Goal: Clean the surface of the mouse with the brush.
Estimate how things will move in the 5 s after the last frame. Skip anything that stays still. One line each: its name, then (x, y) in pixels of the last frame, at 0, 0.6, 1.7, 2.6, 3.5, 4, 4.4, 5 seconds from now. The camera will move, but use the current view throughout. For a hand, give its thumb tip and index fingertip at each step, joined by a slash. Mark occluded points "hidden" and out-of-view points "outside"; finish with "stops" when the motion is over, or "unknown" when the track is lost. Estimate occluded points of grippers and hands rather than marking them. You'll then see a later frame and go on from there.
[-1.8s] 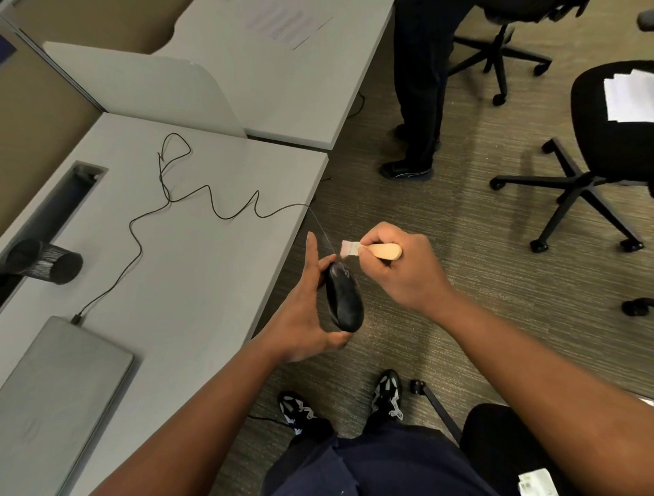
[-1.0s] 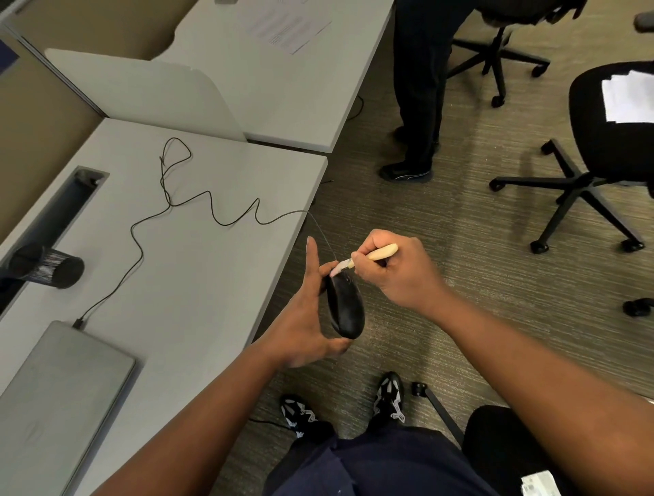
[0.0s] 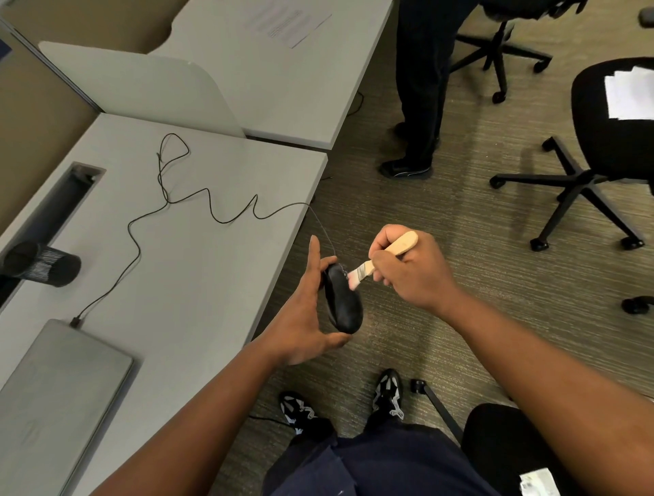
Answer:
black wired computer mouse: (343, 299) (349, 305) (348, 303) (343, 296) (349, 305) stops
small wooden-handled brush: (382, 259) (373, 261) (371, 265) (390, 250) (386, 243) (385, 251) (391, 254) (385, 248)
left hand: (349, 339)/(311, 239) (351, 346)/(316, 245) (354, 345)/(320, 247) (351, 338)/(330, 256) (354, 347)/(335, 265) stops
right hand: (374, 252)/(370, 260) (362, 254)/(365, 264) (361, 261)/(355, 255) (392, 232)/(377, 247) (375, 243)/(373, 241) (376, 246)/(375, 255) stops

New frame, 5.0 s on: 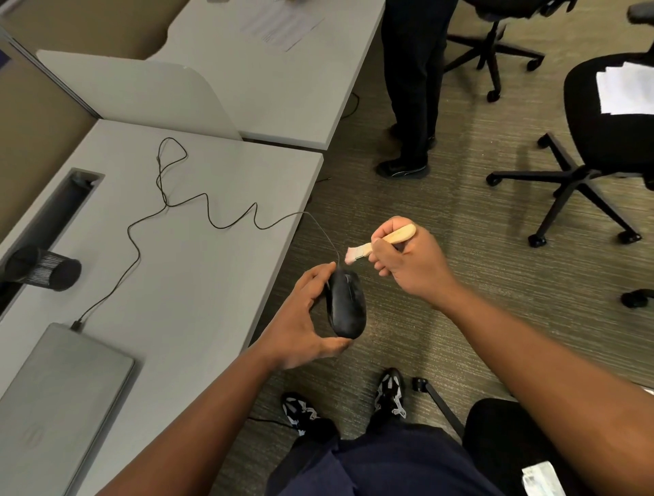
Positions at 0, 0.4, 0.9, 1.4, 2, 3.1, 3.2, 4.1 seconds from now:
small wooden-handled brush: (380, 243) (379, 254) (391, 246) (387, 240) (381, 248) (367, 260) (371, 255) (385, 253)
right hand: (376, 242)/(374, 247) (374, 247)/(371, 255) (386, 240)/(381, 247) (383, 236)/(378, 240) (372, 237)/(377, 249) (358, 254)/(362, 262) (363, 251)/(365, 256) (381, 252)/(377, 253)

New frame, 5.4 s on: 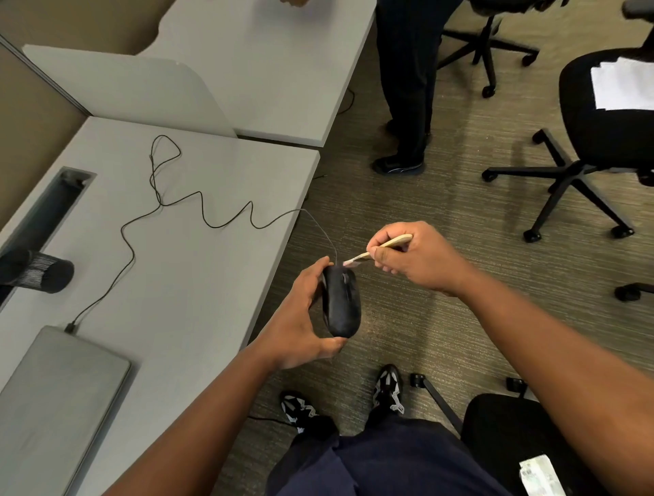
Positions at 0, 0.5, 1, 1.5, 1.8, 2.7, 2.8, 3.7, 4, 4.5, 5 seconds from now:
black wired computer mouse: (341, 301) (346, 300) (352, 305) stops
small wooden-handled brush: (378, 250) (379, 238) (374, 240) (379, 232) (369, 240) (389, 218) (384, 224) (367, 232) (384, 217) (367, 239) (371, 225)
left hand: (348, 345)/(330, 259) (347, 344)/(338, 261) (352, 347)/(345, 264) (353, 349)/(346, 264) (353, 356)/(348, 269) (350, 347)/(339, 263) stops
right hand: (371, 250)/(368, 254) (377, 237)/(372, 240) (372, 240)/(368, 242) (370, 226)/(370, 235) (358, 238)/(361, 247) (386, 218)/(388, 214) (381, 217)/(383, 222) (366, 232)/(366, 230) (380, 205)/(381, 214) (359, 234)/(361, 243) (368, 230)/(360, 227)

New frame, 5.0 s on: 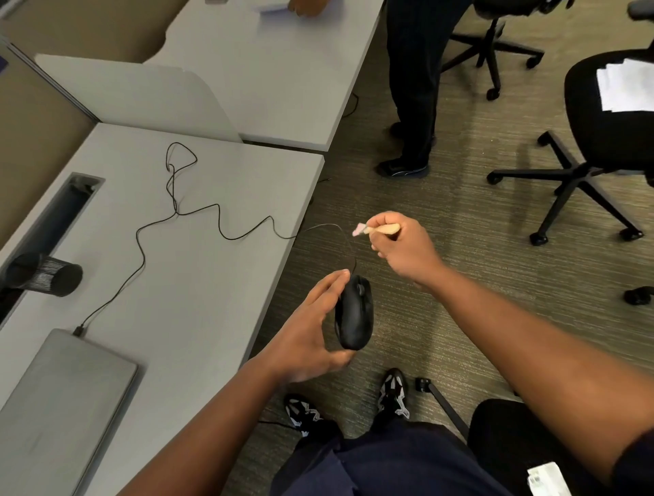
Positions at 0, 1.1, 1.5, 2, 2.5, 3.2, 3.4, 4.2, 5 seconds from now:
black wired computer mouse: (355, 313) (343, 290) (342, 292) (345, 292) (345, 291) (340, 292) (340, 289) (330, 277) (332, 278)
small wooden-handled brush: (376, 229) (388, 244) (390, 239) (370, 242) (370, 241) (369, 260) (372, 238) (390, 253) (370, 242)
left hand: (357, 354)/(345, 270) (352, 335)/(331, 256) (351, 337)/(333, 257) (352, 338)/(318, 243) (351, 337)/(310, 240) (348, 338)/(308, 240) (350, 335)/(310, 241) (346, 324)/(314, 241) (346, 321)/(318, 245)
right hand: (373, 234)/(365, 231) (391, 245)/(384, 240) (391, 234)/(383, 235) (377, 235)/(367, 237) (375, 234)/(368, 236) (371, 254)/(361, 260) (371, 240)/(363, 239) (383, 250)/(380, 255) (363, 250)/(359, 242)

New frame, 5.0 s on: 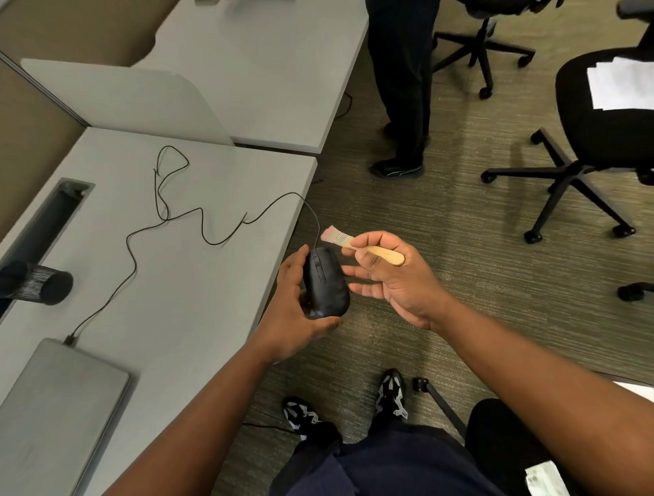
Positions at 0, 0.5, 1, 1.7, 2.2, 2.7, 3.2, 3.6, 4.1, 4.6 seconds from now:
small wooden-handled brush: (363, 246) (357, 258) (366, 276) (361, 279) (360, 258) (359, 259) (358, 256) (356, 252) (367, 238) (361, 250)
left hand: (340, 326)/(311, 250) (345, 333)/(319, 253) (340, 330)/(308, 252) (339, 327)/(308, 250) (339, 329)/(309, 250) (340, 329)/(310, 250) (343, 325)/(313, 247) (342, 323)/(312, 247) (343, 324)/(315, 247) (344, 333)/(325, 254)
right hand: (356, 255)/(352, 247) (351, 260)/(341, 249) (365, 283)/(356, 292) (373, 289)/(357, 289) (359, 256)/(353, 257) (358, 255)/(352, 257) (354, 245)/(350, 252) (353, 240)/(350, 250) (358, 238)/(356, 243) (357, 256)/(354, 255)

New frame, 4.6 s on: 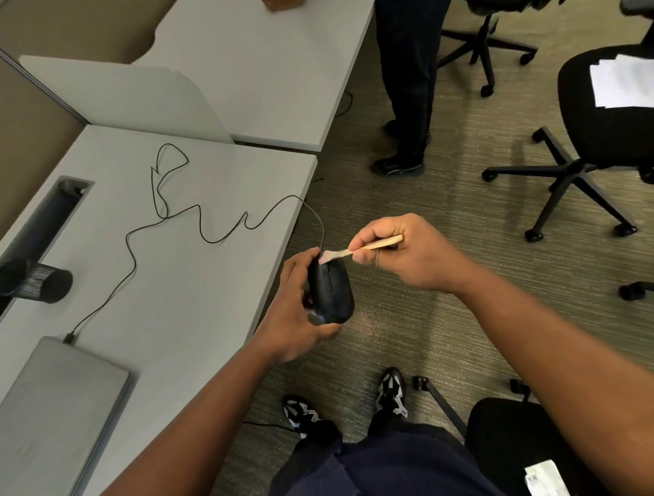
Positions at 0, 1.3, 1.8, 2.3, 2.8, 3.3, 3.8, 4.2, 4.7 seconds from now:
small wooden-handled brush: (361, 248) (363, 251) (370, 233) (378, 235) (380, 248) (374, 273) (371, 262) (368, 277) (383, 256)
left hand: (344, 332)/(324, 253) (343, 340)/(324, 256) (348, 336)/(324, 249) (351, 336)/(332, 252) (350, 334)/(327, 252) (344, 331)/(316, 253) stops
right hand: (356, 255)/(353, 254) (359, 257)/(355, 256) (365, 236)/(364, 230) (372, 239)/(369, 237) (377, 249)/(371, 251) (373, 268)/(368, 271) (370, 264)/(364, 268) (368, 276)/(362, 280) (381, 258)/(375, 255)

